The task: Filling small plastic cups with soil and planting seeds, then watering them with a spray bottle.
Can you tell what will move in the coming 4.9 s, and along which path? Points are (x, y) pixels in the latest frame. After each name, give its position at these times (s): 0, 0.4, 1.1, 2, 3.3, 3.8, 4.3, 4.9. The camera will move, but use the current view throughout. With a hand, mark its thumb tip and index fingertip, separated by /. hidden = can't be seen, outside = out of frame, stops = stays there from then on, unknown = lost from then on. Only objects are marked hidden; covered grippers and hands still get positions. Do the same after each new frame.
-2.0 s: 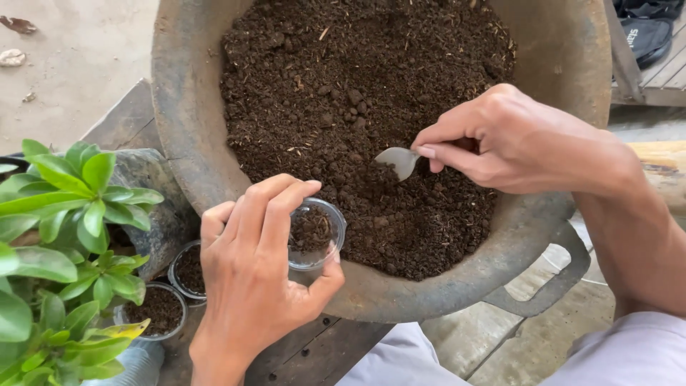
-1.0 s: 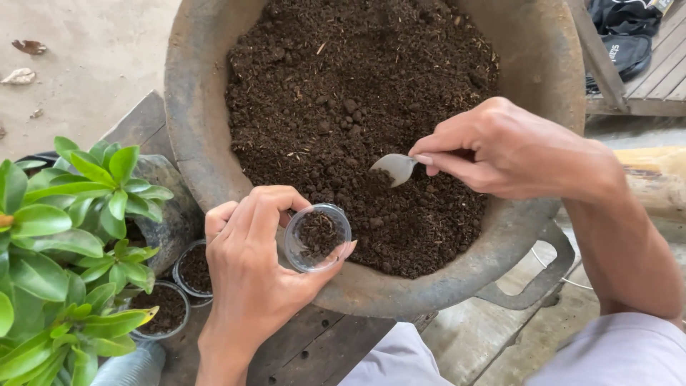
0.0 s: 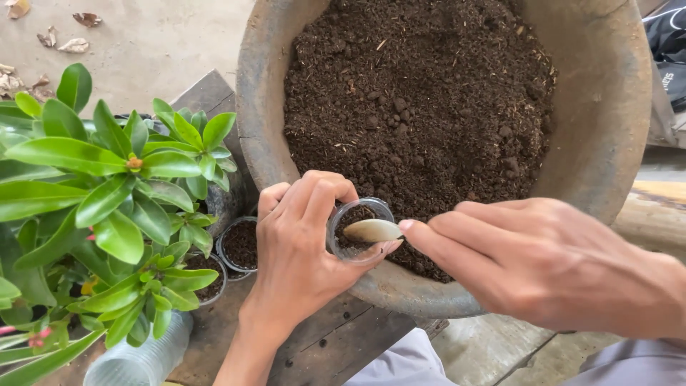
small clear plastic cup with soil: (359, 229) (359, 229) (358, 234) (358, 232) (350, 220) (335, 212) (335, 225) (349, 222)
metal spoon: (375, 231) (404, 216) (464, 180) (407, 221) (423, 190) (382, 207) (380, 218) (455, 192)
left hand: (399, 236)/(350, 207) (396, 234)/(357, 204) (388, 233)/(363, 198) (401, 249)/(347, 197) (379, 240)/(350, 183) (375, 215)/(313, 172) (369, 232)/(323, 186) (392, 243)/(352, 188)
right hand: (455, 255)/(422, 229) (478, 231)/(453, 210) (489, 188)/(510, 199) (463, 232)/(446, 209) (460, 202)/(467, 201) (423, 207)/(442, 219) (406, 220)/(410, 215) (521, 194)/(490, 177)

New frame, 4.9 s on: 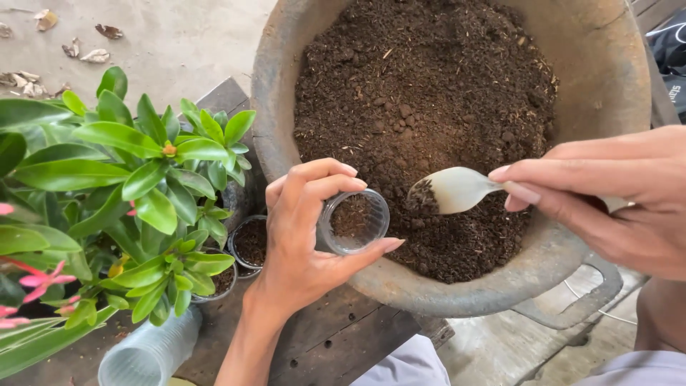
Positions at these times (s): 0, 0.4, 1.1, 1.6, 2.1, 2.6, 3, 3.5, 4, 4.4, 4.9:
metal spoon: (456, 191) (363, 225) (366, 218) (377, 224) (376, 229) (433, 200) (404, 216) (378, 203) (429, 206) (433, 206) (424, 243)
left hand: (396, 241)/(359, 187) (397, 245)/(361, 187) (396, 244)/(370, 187) (386, 244)/(382, 197) (385, 247)/(382, 196) (387, 241)/(380, 191) (397, 243)/(376, 188) (395, 239)/(371, 189) (391, 239)/(373, 188) (384, 234)/(378, 187) (408, 261)/(384, 202)
right hand: (518, 192)/(489, 176) (430, 251)/(408, 226) (427, 238)/(406, 222) (449, 232)/(409, 219) (427, 236)/(400, 223) (488, 198)/(455, 183) (494, 263)/(453, 220) (415, 260)/(404, 223) (487, 273)/(464, 223) (480, 228)/(465, 216) (455, 275)/(470, 288)

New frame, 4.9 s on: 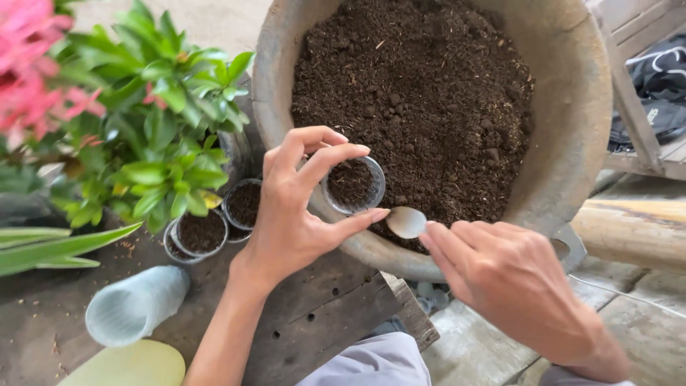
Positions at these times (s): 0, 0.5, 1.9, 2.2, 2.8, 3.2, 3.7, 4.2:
small clear plastic cup with soil: (353, 183) (278, 359) outside stops
metal spoon: (407, 222) (389, 237) hidden (417, 267) (417, 267) hidden hidden hidden
left hand: (385, 214)/(366, 155) (302, 381)/(266, 345) outside outside outside outside outside outside
right hand: (431, 239)/(445, 251) (380, 294)/(380, 290) outside outside/(440, 381) outside outside outside outside

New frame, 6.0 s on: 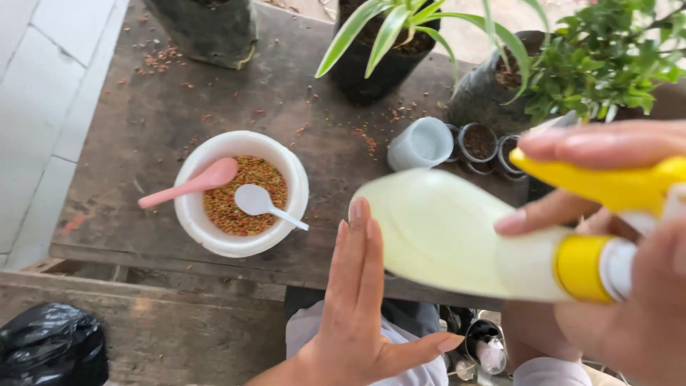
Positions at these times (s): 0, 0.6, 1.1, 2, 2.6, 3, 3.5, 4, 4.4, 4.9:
small clear plastic cup with soil: (389, 257) (389, 257) (385, 260) (333, 245) stops
spray bottle with yellow nozzle: (504, 244) (373, 167) (388, 135) stops
white plastic spoon: (266, 205) (266, 205) (266, 205) (266, 205) (267, 186) (262, 191) (265, 198) (285, 204) (272, 215) (271, 213)
left hand: (461, 343)/(374, 232) (360, 294)/(332, 267) (398, 257)/(374, 235) (335, 252)/(309, 232) (337, 252)/(311, 228) stops
right hand: (636, 275)/(617, 200) (376, 94)/(365, 115) (370, 193)/(413, 114) (328, 246)/(333, 211) (298, 192)/(286, 180) (295, 193)/(287, 190) (300, 201)/(291, 196) (323, 206)/(314, 199) (311, 218)/(301, 209) (312, 212)/(302, 203)

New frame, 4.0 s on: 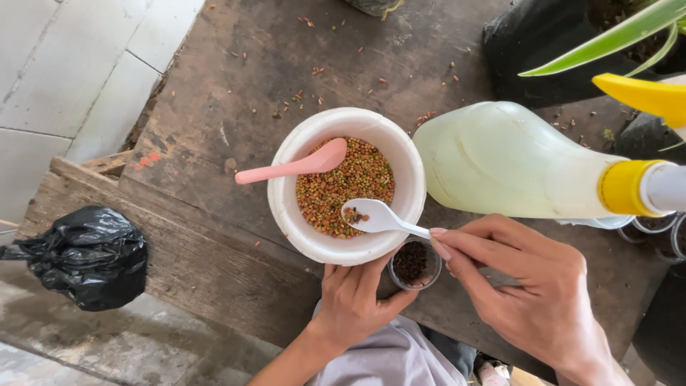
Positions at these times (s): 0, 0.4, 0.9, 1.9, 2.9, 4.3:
white plastic spoon: (388, 220) (370, 230) (367, 225) (357, 217) (458, 269) (354, 216)
right hand: (443, 246)/(436, 234) (424, 256)/(418, 243) (427, 248)/(417, 233) (408, 234)/(403, 224) (518, 319)/(509, 307) (408, 239)/(405, 232)

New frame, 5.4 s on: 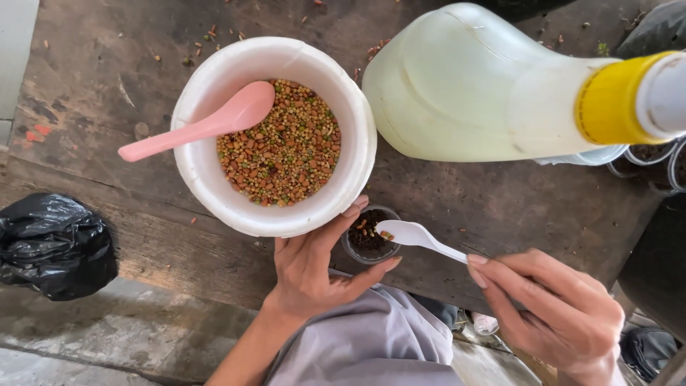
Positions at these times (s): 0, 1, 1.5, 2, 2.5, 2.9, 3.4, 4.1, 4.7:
small clear plastic cup with soil: (372, 235) (373, 234) (363, 249) (509, 273) (531, 278) stops
spray bottle with yellow nozzle: (520, 96) (520, 96) (520, 96) (520, 96) (520, 96) (520, 96) (445, 257) outside outside
white plastic spoon: (420, 237) (418, 226) (306, 191) (296, 190) stops
left hand: (396, 254)/(355, 209) (396, 252)/(357, 207) (396, 262)/(351, 213) (520, 299)/(521, 247) (481, 241)/(456, 213) (680, 134)/(674, 6) (521, 337)/(503, 276) outside outside
right hand: (479, 262)/(477, 267) (473, 255)/(479, 262) (373, 252)/(372, 223) (651, 349)/(640, 309) (584, 298)/(589, 278) (578, 296)/(586, 276) (607, 345)/(604, 330) outside outside

